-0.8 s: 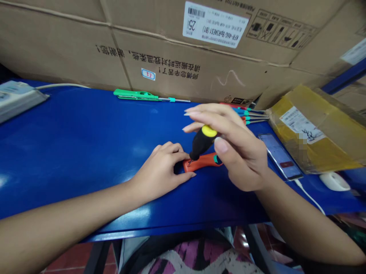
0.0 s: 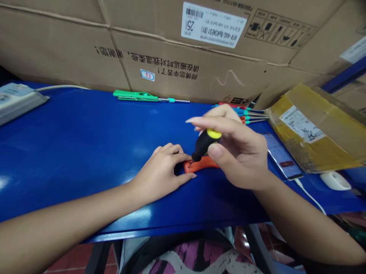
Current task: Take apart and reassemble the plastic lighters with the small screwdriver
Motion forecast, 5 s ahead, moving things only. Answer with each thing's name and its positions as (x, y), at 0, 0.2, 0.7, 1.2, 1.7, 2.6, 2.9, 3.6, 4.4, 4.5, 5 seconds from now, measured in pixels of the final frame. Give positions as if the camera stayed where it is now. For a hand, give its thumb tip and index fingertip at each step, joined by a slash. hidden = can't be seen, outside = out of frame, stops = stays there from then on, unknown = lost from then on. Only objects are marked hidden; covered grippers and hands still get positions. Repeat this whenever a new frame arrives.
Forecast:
black and yellow screwdriver: (204, 143) (202, 151) (219, 142) (201, 164) (198, 140) (210, 148) (245, 121) (214, 137) stops
orange utility lighter: (206, 163) (203, 166) (206, 163) (189, 170) (194, 168) (198, 171) (200, 165) (192, 158) (186, 160) (186, 161) (185, 157)
left hand: (194, 174)/(193, 163) (194, 173)/(193, 163) (195, 175)/(195, 162) (194, 174)/(192, 164) (195, 173)/(195, 162) (194, 175)/(192, 170) (177, 172)/(182, 164) (189, 166)/(188, 156) (190, 154)/(184, 177) (190, 154)/(184, 177) (193, 150)/(184, 174)
right hand: (206, 149)/(191, 130) (207, 160)/(191, 139) (210, 146)/(202, 136) (209, 147)/(179, 148) (191, 164)/(182, 110) (198, 166)/(196, 137) (259, 115)/(240, 104) (216, 136)/(210, 128) (214, 154)/(208, 153) (214, 155)/(208, 155) (209, 152)/(205, 150)

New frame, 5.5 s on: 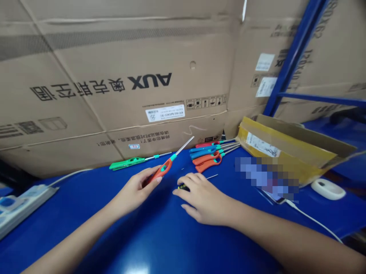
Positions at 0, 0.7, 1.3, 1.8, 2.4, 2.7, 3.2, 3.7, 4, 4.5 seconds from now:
black and yellow screwdriver: (185, 186) (186, 185) (195, 180) (198, 175) (192, 177) (196, 176) stops
orange utility lighter: (162, 170) (205, 144) (200, 146) stops
green lighter cover half: (128, 162) (128, 162) (135, 160) (131, 167) (131, 227) (178, 213) (168, 201) (166, 199) stops
green lighter base half: (128, 166) (128, 166) (136, 163) (132, 170) (132, 234) (179, 221) (175, 224) (176, 219) (174, 221) (172, 223)
clear lighter fuel tank: hidden hidden hidden hidden hidden hidden (164, 229) (162, 222) (160, 208) (165, 212)
teal plastic trigger: hidden hidden hidden hidden hidden hidden (188, 215) (185, 206) (189, 195) hidden
metal nozzle tube with wired igniter: (157, 156) (157, 156) (157, 156) (156, 157) (178, 217) (190, 214) (210, 210) (210, 210) (210, 210) (221, 196)
left hand: (163, 176)/(166, 168) (206, 147)/(205, 141) (139, 165)/(136, 160) (130, 172)/(127, 170) (128, 236)/(138, 220) (179, 221)/(181, 209) (162, 202)/(166, 197) (172, 222)/(169, 224) (168, 209)/(167, 209) (173, 226)/(168, 220)
right hand: (183, 203)/(174, 194) (196, 192)/(181, 188) (206, 182)/(196, 177) (207, 177)/(199, 170) (196, 184)/(186, 177) (190, 221)/(183, 208) (183, 197)/(183, 195) (186, 208)/(187, 206) (189, 195)/(189, 194) (182, 211)/(184, 215)

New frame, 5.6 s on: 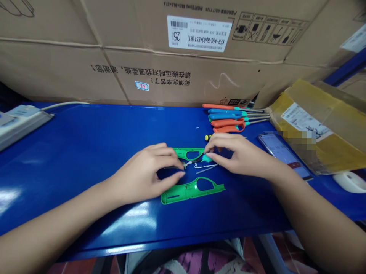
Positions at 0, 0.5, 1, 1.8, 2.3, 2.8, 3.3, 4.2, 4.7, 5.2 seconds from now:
green lighter cover half: (184, 153) (180, 148) (179, 144) stops
clear lighter fuel tank: (181, 166) (179, 163) (179, 163) (179, 163) (172, 162) (174, 168) (171, 168) (179, 174) (181, 193) (182, 189)
teal plastic trigger: (206, 159) (206, 149) (200, 149) (200, 151) (202, 153) (202, 153) hidden hidden hidden (201, 153)
metal nozzle tube with wired igniter: (214, 164) (214, 164) (231, 160) (238, 157) (244, 154) stops
left hand: (183, 174)/(183, 172) (170, 153)/(172, 148) (191, 204)/(184, 188) (166, 147)/(168, 145) (177, 163)/(179, 160) (180, 168)/(184, 163) (175, 169)/(175, 162) (183, 174)/(190, 171) (186, 197)/(188, 191) (186, 201)/(185, 180)
right hand: (209, 157)/(207, 156) (211, 151)/(211, 152) (219, 164)/(219, 162) (205, 153)/(207, 155) (220, 142)/(221, 145) (214, 152)/(211, 154) (196, 162)/(193, 159) (196, 167)/(193, 161) (198, 177)/(199, 171) (192, 192)/(191, 189)

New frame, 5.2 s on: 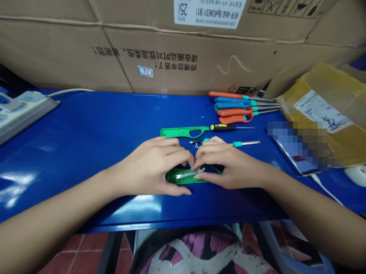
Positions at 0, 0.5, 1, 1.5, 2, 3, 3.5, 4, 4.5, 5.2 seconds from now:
green lighter cover half: (183, 132) (183, 132) (183, 132) (183, 132) (183, 132) (197, 128) (195, 126) (180, 127) stops
green lighter base half: (193, 177) (192, 177) (192, 174) (196, 174) (193, 169) (188, 168) stops
clear lighter fuel tank: (186, 174) (185, 177) (186, 167) (176, 152) (181, 153) stops
teal plastic trigger: (205, 141) (205, 141) (205, 141) (205, 141) (206, 139) (218, 129) (215, 133) (213, 137) (214, 139) (210, 148)
metal nozzle tube with wired igniter: (237, 144) (237, 144) (237, 144) (237, 144) (237, 144) (237, 144) (237, 144) (237, 144) (206, 148) (200, 150)
left hand: (191, 187)/(190, 167) (186, 181)/(182, 172) (188, 181)/(184, 167) (176, 153)/(178, 150) (186, 175)/(182, 167) (194, 133)/(193, 136) (195, 136)/(197, 134) (195, 138)/(201, 135) (198, 144)/(197, 144) (204, 149)/(201, 147)
right hand: (197, 178)/(196, 175) (191, 179)/(192, 179) (192, 172)/(191, 169) (218, 151)/(215, 144) (206, 143)/(207, 137) (214, 135)/(213, 128) (213, 138)/(210, 132) (211, 142)/(207, 135) (211, 147)/(209, 138) (207, 158)/(207, 148)

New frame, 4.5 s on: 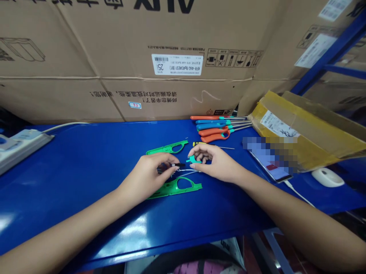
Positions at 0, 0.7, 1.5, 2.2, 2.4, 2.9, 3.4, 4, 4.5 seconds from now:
teal plastic trigger: (192, 160) (188, 169) (186, 173) (184, 174) (183, 178) (178, 183) stops
metal nozzle tube with wired igniter: (186, 168) (181, 171) (181, 175) (179, 175) (178, 179) (206, 185) (203, 184) (207, 179) (207, 178)
left hand: (179, 166)/(180, 165) (183, 170)/(182, 168) (184, 171)/(182, 169) (181, 173)/(182, 169) (179, 192)/(182, 173) (172, 202)/(177, 182) (168, 193)/(176, 181) (166, 196)/(175, 181) (162, 200)/(177, 180)
right hand: (192, 166)/(190, 159) (187, 177)/(188, 168) (183, 179)/(183, 174) (182, 181)/(183, 175) (182, 183)/(183, 179) (178, 187)/(176, 184) (180, 186)/(175, 183) (185, 181)/(183, 179) (184, 181)/(185, 185)

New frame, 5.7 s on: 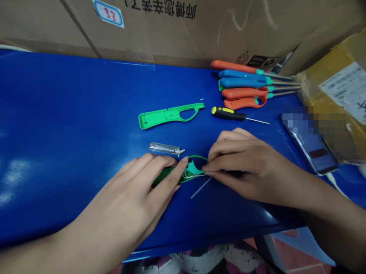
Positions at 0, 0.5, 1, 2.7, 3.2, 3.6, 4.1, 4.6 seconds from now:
metal nozzle tube with wired igniter: (232, 170) (231, 166) (230, 169) (229, 167) (233, 165) (243, 159) (244, 159) (246, 159)
left hand: (169, 189)/(192, 165) (160, 194)/(198, 171) unknown
right hand: (209, 169)/(209, 178) (207, 173)/(202, 156) (203, 176)/(203, 163) (203, 178)/(202, 160) (213, 178)/(205, 156) (229, 167)/(227, 170) unknown

